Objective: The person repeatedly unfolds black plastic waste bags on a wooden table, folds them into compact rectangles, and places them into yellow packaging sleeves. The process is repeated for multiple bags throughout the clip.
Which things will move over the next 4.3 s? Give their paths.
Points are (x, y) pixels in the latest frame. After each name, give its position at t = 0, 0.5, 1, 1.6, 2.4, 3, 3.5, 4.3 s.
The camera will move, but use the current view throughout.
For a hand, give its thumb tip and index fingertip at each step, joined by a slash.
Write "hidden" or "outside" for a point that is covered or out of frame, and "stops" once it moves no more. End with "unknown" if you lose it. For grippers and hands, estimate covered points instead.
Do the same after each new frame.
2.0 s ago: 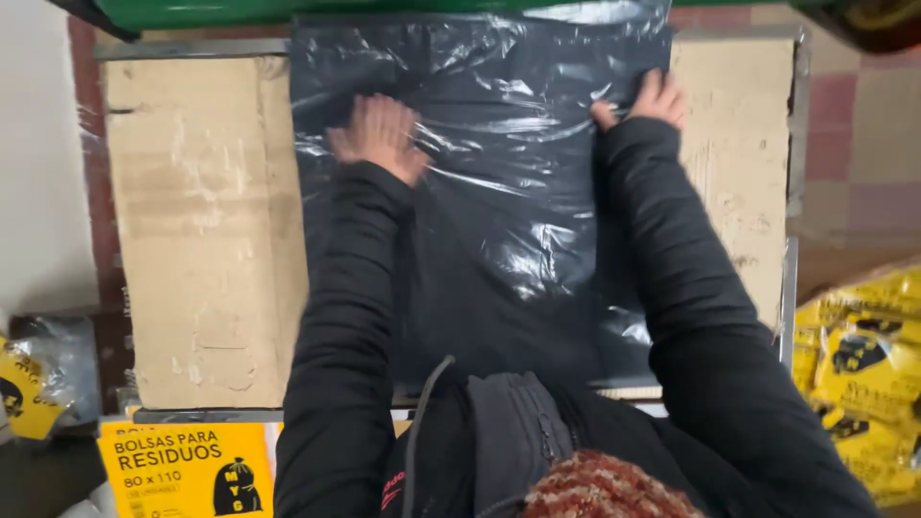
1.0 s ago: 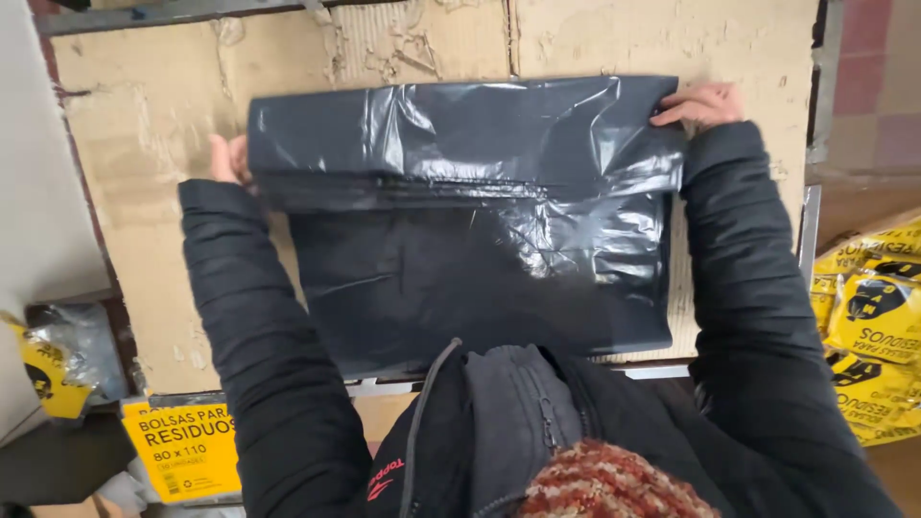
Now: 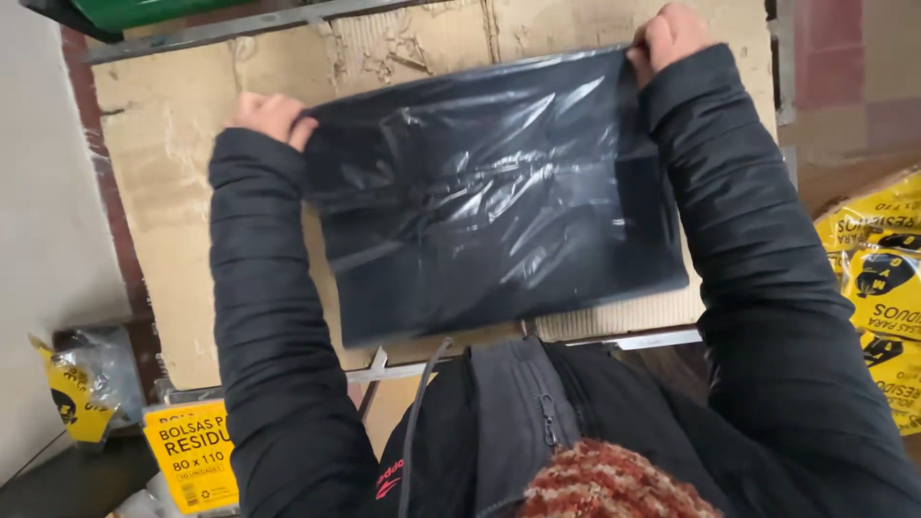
black plastic waste bag: (489, 194) (504, 188) (503, 179) (540, 160) (526, 173) (556, 209) (447, 245) (439, 322)
yellow packaging sleeve: (199, 455) (199, 455) (199, 455) (199, 455) (199, 455) (199, 455) (204, 396) (244, 385)
left hand: (318, 127)/(306, 117) (387, 289)/(381, 272) (442, 230)/(396, 177) (425, 265)/(425, 261) (442, 208)/(432, 210) (518, 193)/(504, 176) (320, 353)/(317, 351) (328, 351)/(328, 352)
right hand: (637, 56)/(650, 50) (625, 239)/(625, 222) (567, 147)/(589, 100) (497, 255)/(497, 206) (544, 251)/(542, 242) (578, 156)/(570, 111) (490, 222)/(484, 206) (461, 283)/(457, 254)

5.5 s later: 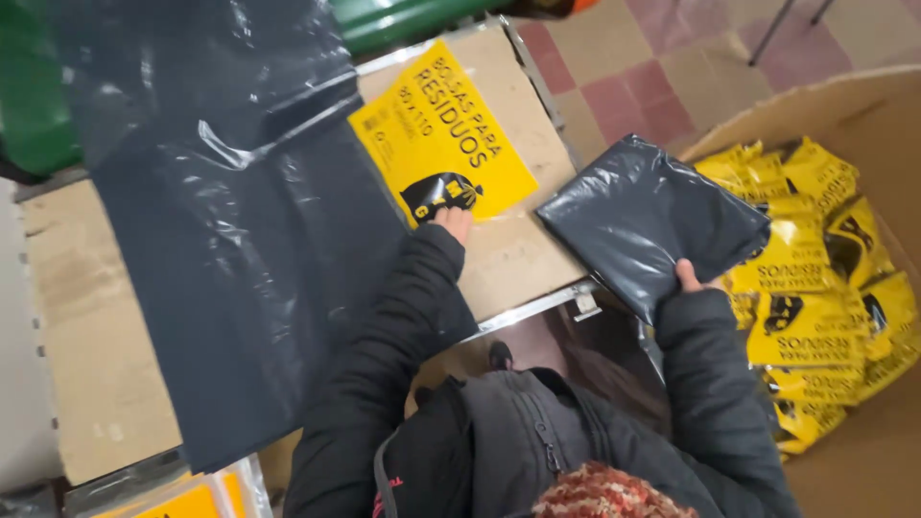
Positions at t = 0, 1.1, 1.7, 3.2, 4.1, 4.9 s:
black plastic waste bag: (651, 223) (496, 263) (454, 303) hidden hidden hidden
yellow packaging sleeve: (443, 141) (377, 180) (395, 184) (825, 353) hidden hidden
black plastic waste bag: (245, 216) (245, 216) (245, 216) (245, 216) (347, 296) (366, 382)
left hand: (461, 231)/(462, 227) (397, 268)/(393, 260) (388, 285)/(382, 269) (529, 347)/(515, 353) (305, 426)/(303, 445) (168, 503)/(167, 457)
right hand: (673, 274)/(690, 266) (530, 326)/(534, 302) (493, 229)/(492, 233) (848, 430)/(847, 447) (491, 255)/(505, 239) (778, 243)/(765, 219)

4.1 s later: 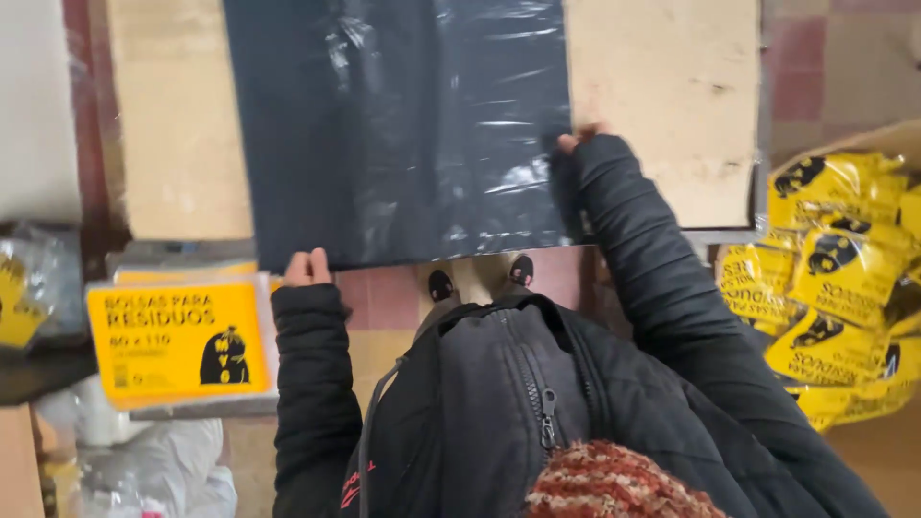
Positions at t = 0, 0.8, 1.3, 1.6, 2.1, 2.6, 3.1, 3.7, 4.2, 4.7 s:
black plastic waste bag: (410, 122) (465, 193) outside outside (459, 48) (448, 57) (415, 108) (443, 143) (420, 174) (429, 125)
left hand: (321, 247)/(314, 265) (181, 265)/(185, 222) outside (316, 124)/(293, 129) (420, 206)/(407, 172) (421, 151)/(422, 105) (306, 46)/outside (171, 32)/(252, 31) (328, 75)/(311, 29) (224, 32)/(217, 20)
right hand: (561, 145)/(580, 134) (888, 236)/(887, 207) outside (632, 104)/(640, 106) (577, 182)/(588, 159) (496, 120)/(485, 86) outside (626, 46)/(634, 5) (557, 60)/(548, 14) outside

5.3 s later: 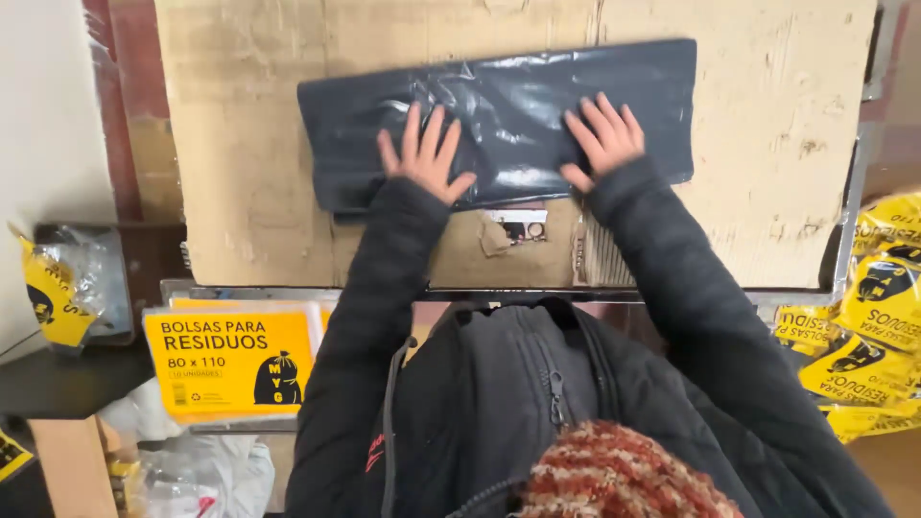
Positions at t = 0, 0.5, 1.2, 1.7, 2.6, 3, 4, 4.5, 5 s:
black plastic waste bag: (501, 127) (498, 138) (589, 129) (617, 131) (673, 169) (639, 172) (662, 175) (831, 131) (831, 131)
black plastic waste bag: hidden hidden hidden hidden hidden (405, 64) (405, 64) (417, 8) (434, 76)
left hand: (467, 184)/(448, 129) (441, 105)/(428, 75) (431, 116)/(419, 98) (444, 231)/(434, 190) (537, 181)/(527, 184) (558, 188)/(545, 136) (503, 178)/(500, 172) (424, 263)/(424, 258) (444, 190)/(469, 185)
right hand: (564, 172)/(574, 119) (610, 80)/(626, 52) (563, 114)/(572, 83) (636, 157)/(658, 115) (620, 234)/(623, 225) (623, 164)/(623, 157) (716, 132)/(751, 87) outside (562, 45)/(547, 23)

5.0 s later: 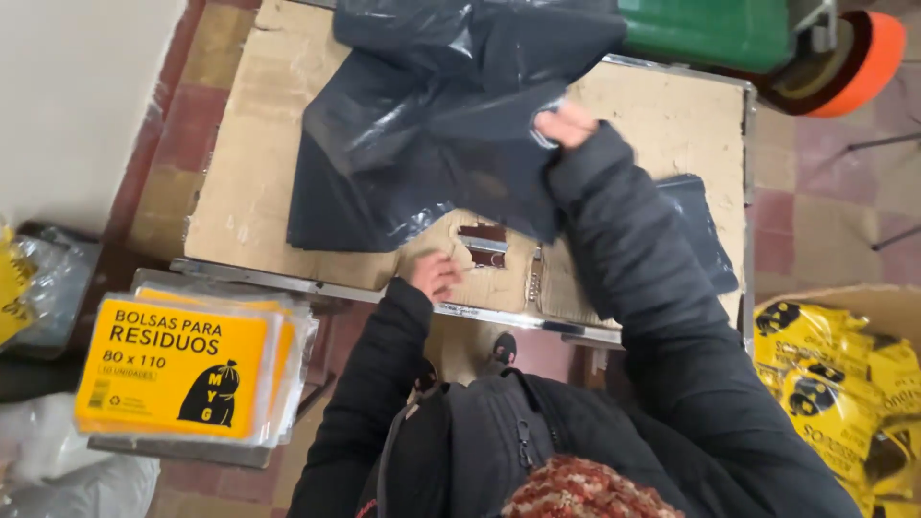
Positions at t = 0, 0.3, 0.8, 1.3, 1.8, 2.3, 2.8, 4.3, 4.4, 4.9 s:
black plastic waste bag: (446, 122) (488, 156) (449, 227) (500, 102) (501, 127) (495, 187) (477, 177) (484, 191) (490, 192) (491, 201)
left hand: (423, 252)/(445, 253) (350, 241)/(381, 223) (216, 294)/(226, 278) (365, 117)/(330, 87) (346, 193)/(334, 196) (348, 219)/(340, 217) (341, 178)/(313, 163) (408, 144)/(408, 112) (400, 155)/(398, 125) (496, 132)/(500, 118)
right hand: (536, 142)/(527, 125) (630, 189)/(599, 182) (671, 315)/(642, 281) (638, 155)/(644, 149) (628, 201)/(649, 177) (624, 258)/(645, 237) (605, 199)/(635, 184) (625, 154)/(628, 146) (632, 157)/(635, 153) (555, 150)/(561, 126)

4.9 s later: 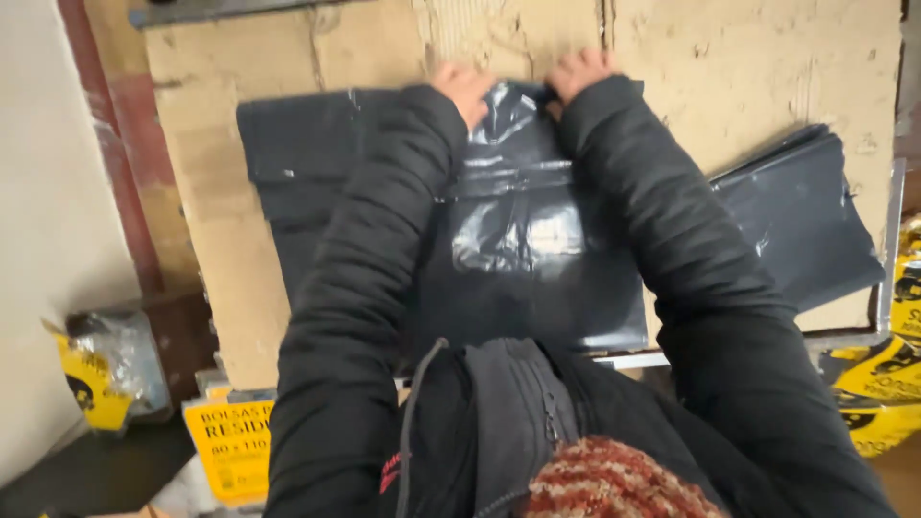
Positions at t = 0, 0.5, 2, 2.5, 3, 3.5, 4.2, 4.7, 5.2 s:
black plastic waste bag: (482, 216) (457, 195) (507, 200) (506, 192) (488, 232) (489, 214) (456, 315) (427, 233) (535, 112)
yellow packaging sleeve: (230, 449) (230, 449) (230, 449) (230, 449) (230, 449) (243, 415) (248, 383) (247, 314) (279, 186)
left hand: (475, 97)/(477, 75) (263, 140)/(255, 128) (447, 261)/(448, 259) (425, 209)/(414, 214) (481, 172)/(467, 163) (360, 371)/(357, 367) (322, 372)/(321, 371) (401, 328)/(380, 311) (375, 228)/(374, 225)
right hand: (556, 106)/(558, 74) (632, 83)/(639, 75) (489, 299)/(481, 286) (540, 242)/(536, 227) (546, 197)/(563, 131) (530, 215)/(511, 174) (476, 289)/(476, 269) (407, 284)/(405, 273) (575, 152)/(576, 140)

